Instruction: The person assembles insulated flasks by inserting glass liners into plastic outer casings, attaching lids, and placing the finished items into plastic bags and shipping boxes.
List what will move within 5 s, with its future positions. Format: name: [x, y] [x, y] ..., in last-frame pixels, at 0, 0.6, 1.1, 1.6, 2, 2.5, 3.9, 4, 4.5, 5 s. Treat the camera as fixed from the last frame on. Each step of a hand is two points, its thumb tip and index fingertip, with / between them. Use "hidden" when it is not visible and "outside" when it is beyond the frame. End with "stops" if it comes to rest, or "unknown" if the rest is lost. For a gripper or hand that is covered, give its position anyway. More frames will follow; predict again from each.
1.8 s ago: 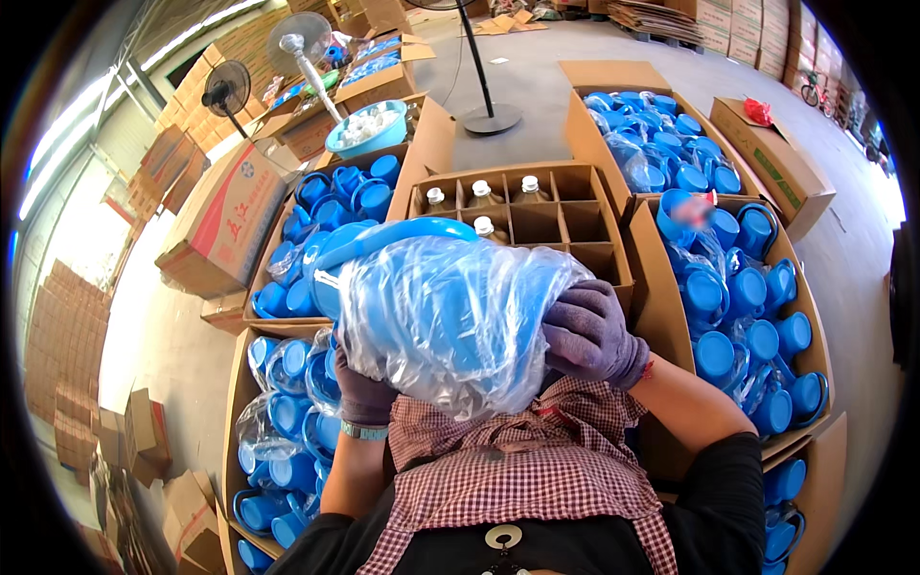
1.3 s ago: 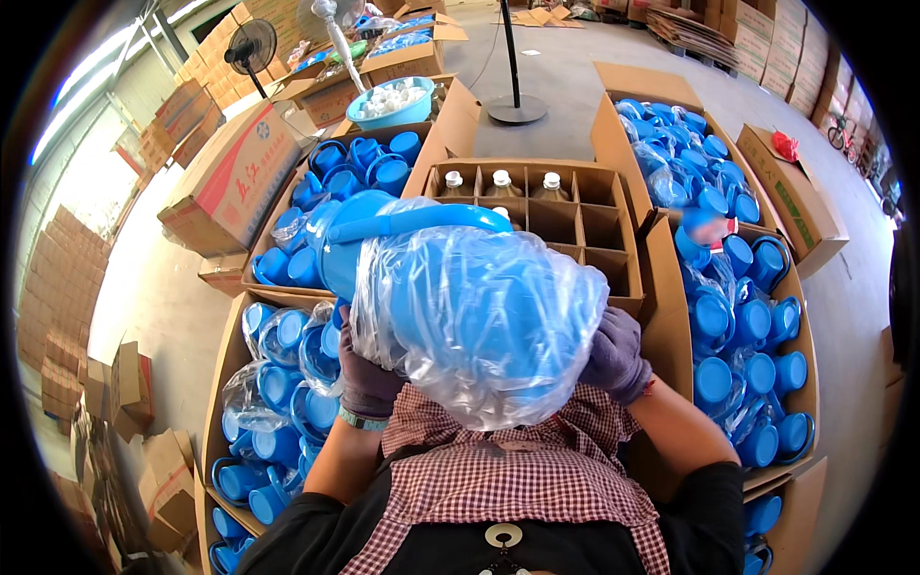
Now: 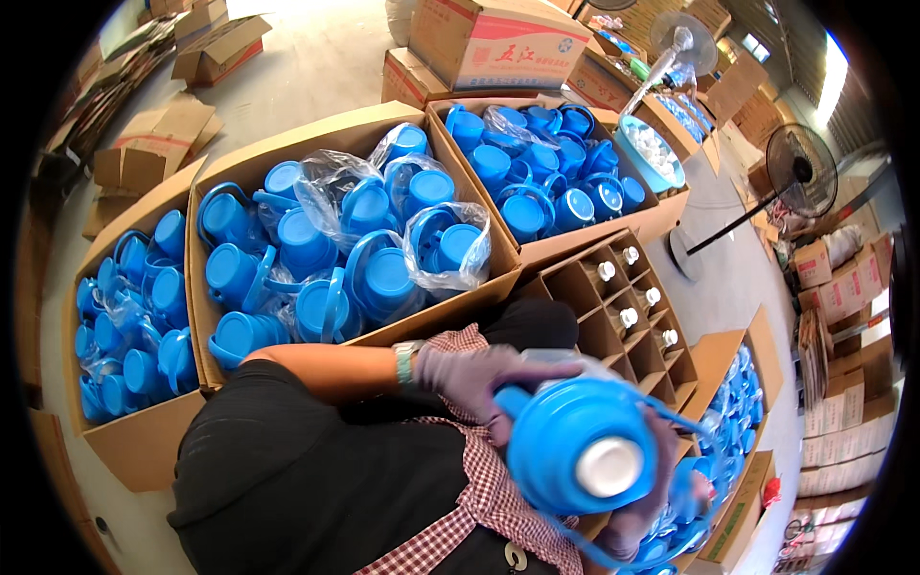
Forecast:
blue flask casing in plastic bag: [578, 434] [395, 202] [369, 176] [334, 180] hidden hidden hidden hidden hidden hidden
blue flask casing in plastic bag: [402, 152] [402, 152] [402, 152] [402, 152] [402, 152] [408, 158] [646, 430] [637, 421] [637, 446] [656, 416]
blue cup lid: [408, 141] [408, 141] [408, 141] [408, 141] [408, 141] [411, 142] [729, 373] [736, 361] [735, 420] [741, 371]
blue flask shoulder piece: hidden hidden hidden hidden hidden hidden hidden hidden [649, 413] [662, 386]
left hand: [500, 447]/[581, 359] [402, 254]/[375, 193] [382, 191]/[334, 186] [382, 187]/[370, 165] [400, 120]/[393, 100] [423, 152]/[399, 124] [667, 371]/[723, 392] [711, 369]/[736, 351] [724, 425]/[745, 415] [729, 374]/[745, 359]
right hand: [615, 503]/[639, 419] [322, 248]/[239, 173] [369, 137]/[330, 123] [402, 175]/[401, 159] [487, 255]/[488, 231] [513, 295]/[516, 275] [663, 430]/[656, 363] [603, 453]/[623, 399] [660, 430]/[644, 414] [697, 420]/[668, 395]

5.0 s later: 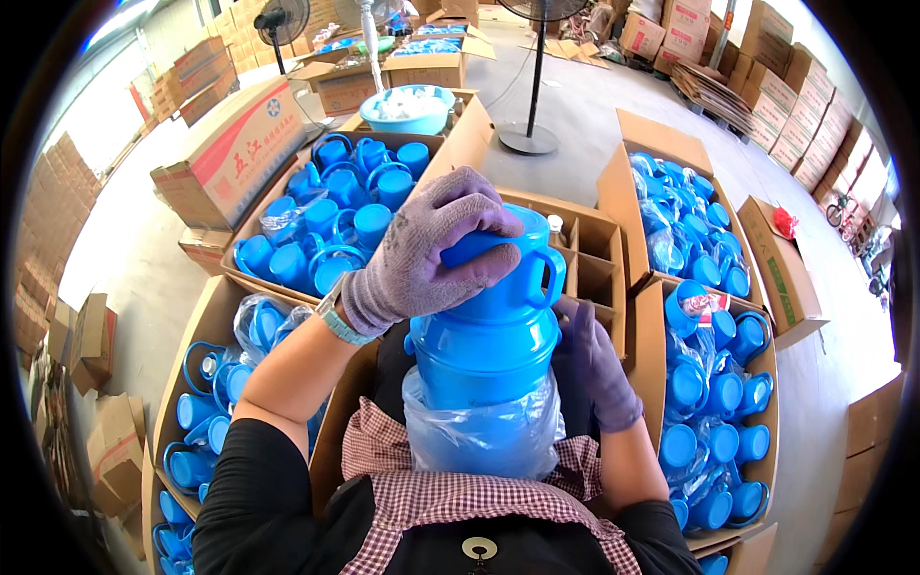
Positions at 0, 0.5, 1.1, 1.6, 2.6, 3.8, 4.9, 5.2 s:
blue cup lid: [496, 263] [482, 245] [500, 238] [302, 200] hidden hidden hidden hidden
blue flask shoulder piece: [486, 331] [479, 307] [483, 298] [491, 280] [502, 295] [501, 271] [502, 265] [497, 263]
left hand: [511, 266]/[511, 231] [331, 252]/[285, 204] [516, 238]/[465, 221] [308, 216]/[271, 200] [450, 284]/[485, 280] [447, 384]/[484, 371] [449, 277]/[459, 261] [451, 237]/[485, 244]
right hand: [583, 303]/[544, 302] [613, 322]/[547, 349] [521, 342]/[545, 318] [536, 330]/[559, 312] [522, 362]/[547, 332] [579, 295]/[538, 289] [558, 297]/[543, 274] [536, 305]/[533, 270]

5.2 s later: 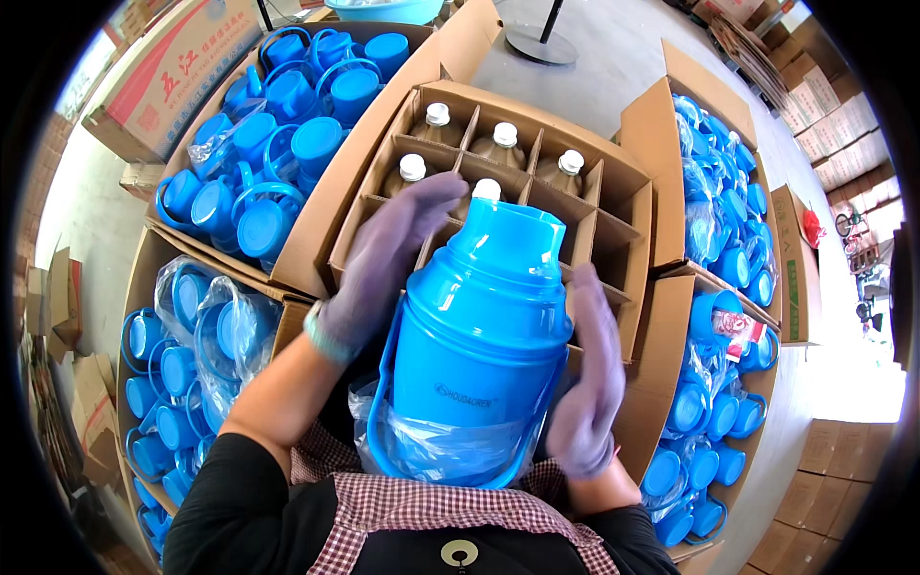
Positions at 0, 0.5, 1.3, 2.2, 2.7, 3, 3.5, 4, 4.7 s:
blue flask casing in plastic bag: [467, 391] [463, 389] [463, 389] [463, 389] [462, 399] [459, 400] [446, 407] [431, 384] [487, 430]
blue flask shoulder piece: [496, 270] [463, 160] [387, 154] [351, 179] [514, 279] [507, 285] [497, 300] [485, 289] [559, 515]
silver glass liner with white stopper: [565, 175] [583, 154] [630, 100] [492, 283] hidden hidden hidden hidden hidden
left hand: [414, 213]/[477, 214] [432, 136]/[469, 128] [314, 123]/[385, 107] [301, 140]/[385, 139] [502, 236]/[546, 237] [486, 263]/[524, 221] [486, 291]/[505, 240] [440, 265]/[473, 231] [427, 566]/[391, 438]
right hand: [553, 371]/[556, 287] [592, 156]/[515, 111] [667, 56]/[699, 22] [499, 204]/[528, 183] [613, 260]/[612, 243] [528, 288]/[533, 198] [496, 366]/[553, 195] [452, 416]/[528, 292] [576, 525]/[649, 418]

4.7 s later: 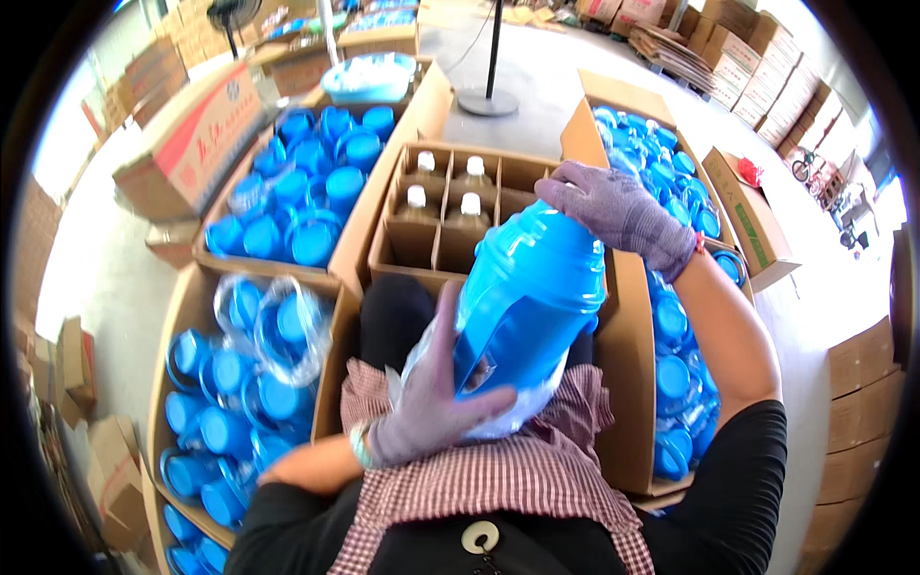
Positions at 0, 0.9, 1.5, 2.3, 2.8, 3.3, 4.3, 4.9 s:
blue flask casing in plastic bag: [506, 331] [528, 340] [499, 371] [498, 341] [419, 278] [412, 279] [423, 276] [499, 348]
blue flask shoulder piece: [546, 256] [593, 293] [572, 348] [563, 292] [294, 222] [290, 205] [316, 184] [528, 291]
left hand: [486, 358]/[445, 281] [536, 401]/[501, 303] [460, 391]/[488, 296] [471, 352]/[470, 296] [318, 306]/[344, 279] [315, 292]/[339, 262] [327, 285]/[352, 267] [352, 352]/[416, 312]
right hand: [537, 207]/[557, 190] [598, 259]/[606, 220] [566, 320]/[540, 241] [570, 285]/[560, 209] [516, 343]/[514, 330] [488, 340]/[489, 303] [519, 336]/[505, 317] [572, 346]/[554, 307]

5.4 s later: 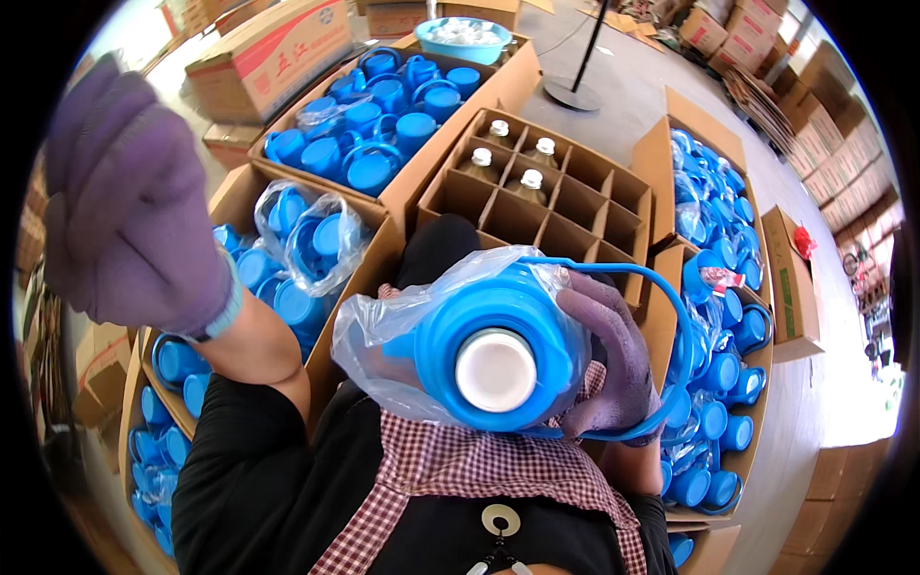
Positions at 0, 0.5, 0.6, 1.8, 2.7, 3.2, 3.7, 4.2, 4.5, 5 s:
blue flask casing in plastic bag: [482, 338] [392, 340] [366, 348] [258, 208] stops
blue flask shoulder piece: [496, 356] [350, 346] [317, 353] [254, 201] stops
blue flask casing in plastic bag: hidden [261, 288] [261, 288] [261, 288] [247, 280] [246, 300] [238, 282] [270, 197] [499, 262] [525, 281]
blue cup lid: hidden [254, 279] [254, 279] [254, 279] [239, 266] [240, 293] [233, 272] [188, 165] [511, 117] [559, 171]
blue flask shoulder piece: hidden hidden hidden hidden hidden hidden hidden [265, 200] [502, 176] [543, 210]
left hand: [98, 238]/[107, 101] [385, 353]/[404, 307] [377, 347]/[396, 304] [261, 222]/[259, 237] [249, 275]/[230, 246] [225, 280]/[201, 291] [230, 275]/[217, 286] [176, 41]/[151, 56] [526, 76]/[532, 54] [505, 381]/[482, 350]
right hand: [548, 445]/[553, 301] [366, 375]/[330, 276] [322, 366]/[283, 284] [428, 256]/[423, 226] [461, 262]/[452, 235] [459, 258]/[448, 233] [462, 282]/[449, 253] [459, 306]/[465, 217] [562, 271]/[532, 233] [592, 326]/[598, 291]

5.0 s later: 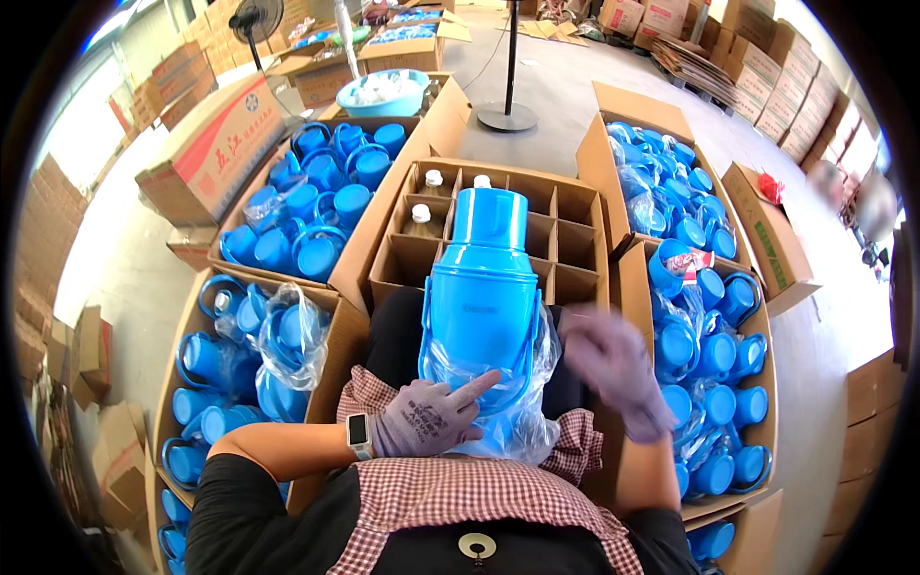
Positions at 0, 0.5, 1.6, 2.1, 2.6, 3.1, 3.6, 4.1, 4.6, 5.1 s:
blue flask casing in plastic bag: [483, 338] [457, 302] [458, 309] [450, 291] [479, 277] [481, 286] [484, 268] [482, 277] [482, 254] [482, 254]
blue cup lid: [490, 220] [471, 214] [221, 303] [244, 277] stops
blue flask shoulder piece: [486, 263] [467, 251] [480, 236] [474, 236] [488, 235] [484, 240] [485, 232] [484, 237] [476, 223] [391, 236]
left hand: [480, 440]/[452, 415] [438, 199]/[488, 182] [230, 297]/[206, 304] [332, 230]/[333, 217] [440, 250]/[455, 238] [426, 267]/[445, 262] [442, 266]/[450, 233] [431, 265]/[447, 240] [451, 198]/[476, 208] [348, 212]/[387, 211]
right hand: [555, 372]/[555, 335] [470, 312]/[479, 265] [495, 305]/[509, 264] [479, 304]/[497, 253] [538, 274]/[534, 248] [539, 271]/[532, 244] [539, 270]/[532, 247] [531, 264]/[527, 264] [519, 215]/[506, 199] [475, 238]/[481, 216]

